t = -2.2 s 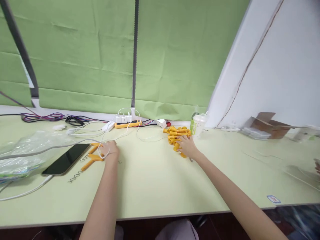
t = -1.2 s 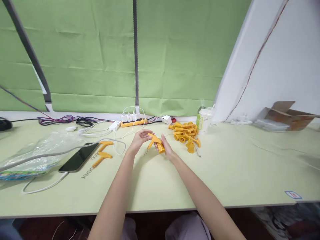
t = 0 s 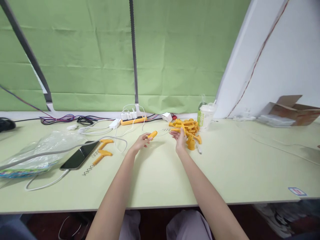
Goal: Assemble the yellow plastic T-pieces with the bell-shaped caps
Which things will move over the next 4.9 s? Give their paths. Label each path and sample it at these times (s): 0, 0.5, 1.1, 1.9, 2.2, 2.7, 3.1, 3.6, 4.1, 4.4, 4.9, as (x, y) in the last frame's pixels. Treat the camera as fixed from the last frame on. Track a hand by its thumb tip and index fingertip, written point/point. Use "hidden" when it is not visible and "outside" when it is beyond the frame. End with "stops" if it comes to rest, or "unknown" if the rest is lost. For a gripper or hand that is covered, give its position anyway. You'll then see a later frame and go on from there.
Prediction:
yellow T-piece with metal corkscrew: (178, 131) (174, 129) (170, 130) (163, 130) (162, 132) (163, 135) (162, 132) (162, 135) (164, 135) (164, 134) (167, 134)
left hand: (154, 138)/(153, 135) (152, 137)/(153, 134) (154, 138)/(155, 134) (150, 137)/(148, 132) (148, 137)/(147, 131) (148, 138)/(148, 131) (148, 137)/(147, 130) (149, 138)/(148, 132) (152, 139)/(151, 133) (149, 132)/(148, 126) (154, 139)/(153, 132)
right hand: (180, 127)/(176, 131) (176, 126)/(172, 131) (172, 127)/(169, 132) (165, 131)/(165, 128) (165, 131)/(165, 131) (165, 131)/(165, 134) (164, 133)/(163, 129) (163, 134)/(166, 139) (166, 131)/(168, 139) (165, 131)/(168, 138) (168, 129)/(172, 137)

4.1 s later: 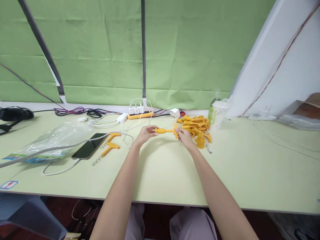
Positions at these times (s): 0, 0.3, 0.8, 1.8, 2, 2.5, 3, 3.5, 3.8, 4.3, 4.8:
left hand: (160, 135)/(159, 129) (157, 127)/(156, 121) (162, 134)/(161, 128) (158, 127)/(159, 129) (158, 126)/(159, 129) (156, 126)/(156, 133) stops

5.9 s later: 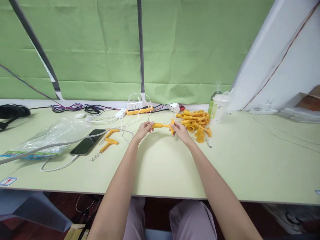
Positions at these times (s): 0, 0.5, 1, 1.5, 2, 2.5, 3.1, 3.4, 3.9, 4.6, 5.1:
yellow T-piece with metal corkscrew: (170, 126) (170, 126) (204, 107) (203, 112) hidden hidden hidden hidden hidden hidden hidden
yellow bell-shaped cap: (158, 125) (158, 125) (195, 101) (193, 112) hidden hidden hidden hidden hidden hidden hidden
yellow T-piece with metal corkscrew: (109, 144) (109, 144) (109, 144) (109, 144) (109, 144) (107, 140) (149, 129) (160, 127) (176, 120) (183, 119) (177, 121)
yellow bell-shaped cap: (200, 137) (200, 137) (200, 137) (200, 137) (200, 137) (198, 140) (174, 133) (170, 137) (158, 131) (154, 121) (154, 122)
left hand: (155, 122)/(155, 127) (155, 121)/(155, 126) (140, 126)/(140, 125) (129, 134)/(129, 132) (138, 130)/(141, 129) (117, 143)/(117, 144) (152, 132)/(153, 129) (160, 129)/(162, 130) (165, 132)/(162, 129) (151, 120)/(152, 121) (151, 122)/(152, 121)
right hand: (171, 124)/(171, 128) (170, 123)/(170, 128) (206, 107)/(208, 103) (201, 110)/(203, 108) (203, 139)/(203, 134) (198, 138)/(200, 134) (169, 133)/(170, 125) (162, 129)/(161, 128) (177, 121)/(176, 125) (188, 119)/(186, 120) (180, 119)/(179, 122)

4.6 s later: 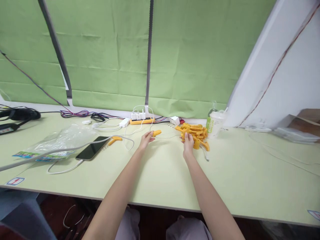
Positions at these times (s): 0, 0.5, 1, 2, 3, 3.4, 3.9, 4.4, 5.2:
yellow T-piece with metal corkscrew: (182, 132) (176, 133) (170, 137) (170, 141) (168, 137) stops
left hand: (153, 131)/(154, 132) (153, 132)/(154, 132) (155, 136)/(156, 134) (157, 139)/(158, 135) (154, 136)/(155, 132) (157, 138)/(156, 131) (156, 135)/(156, 131) (157, 136)/(156, 133) (155, 133)/(156, 135)
right hand: (186, 132)/(185, 133) (180, 132)/(179, 135) (172, 135)/(174, 134) (173, 136)/(173, 134) (173, 138)/(171, 133) (171, 135)/(170, 140) stops

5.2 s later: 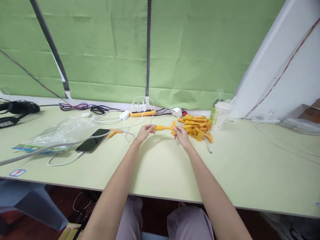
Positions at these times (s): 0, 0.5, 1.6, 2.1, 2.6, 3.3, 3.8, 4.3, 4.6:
right hand: (173, 126)/(173, 130) (173, 126)/(172, 130) (172, 127)/(171, 130) (172, 127)/(171, 130) (170, 128)/(170, 132) (170, 128)/(170, 132) (170, 128)/(170, 131) (169, 128)/(169, 132) (167, 131)/(169, 131)

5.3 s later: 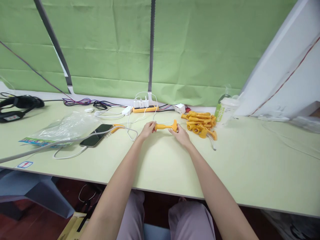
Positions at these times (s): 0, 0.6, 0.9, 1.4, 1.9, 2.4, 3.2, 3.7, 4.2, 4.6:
yellow T-piece with metal corkscrew: (172, 126) (185, 116) (213, 105) (211, 111) hidden hidden hidden hidden hidden hidden
yellow bell-shaped cap: (160, 127) (173, 114) (203, 103) (202, 110) hidden hidden hidden hidden hidden hidden
yellow T-piece with metal corkscrew: (117, 128) (117, 128) (117, 128) (117, 128) (117, 128) (117, 128) (174, 127) (180, 124) (174, 124) (189, 123)
yellow bell-shaped cap: (203, 133) (203, 133) (203, 133) (203, 133) (203, 133) (199, 136) (182, 128) (180, 133) (176, 131) (160, 120)
left hand: (157, 121)/(157, 128) (152, 120)/(153, 122) (148, 125)/(149, 126) (142, 129)/(140, 128) (132, 143)/(137, 141) (109, 135)/(113, 132) (163, 123)/(161, 120) (180, 134)/(177, 133) (178, 133)/(175, 131) (157, 120)/(156, 119)
right hand: (169, 129)/(172, 128) (187, 114)/(185, 116) (211, 105)/(209, 104) (212, 111)/(207, 107) (201, 134)/(203, 132) (199, 132)/(200, 131) (176, 123)/(176, 126) (185, 124)/(182, 127) (178, 123)/(176, 125) (196, 120)/(192, 122)

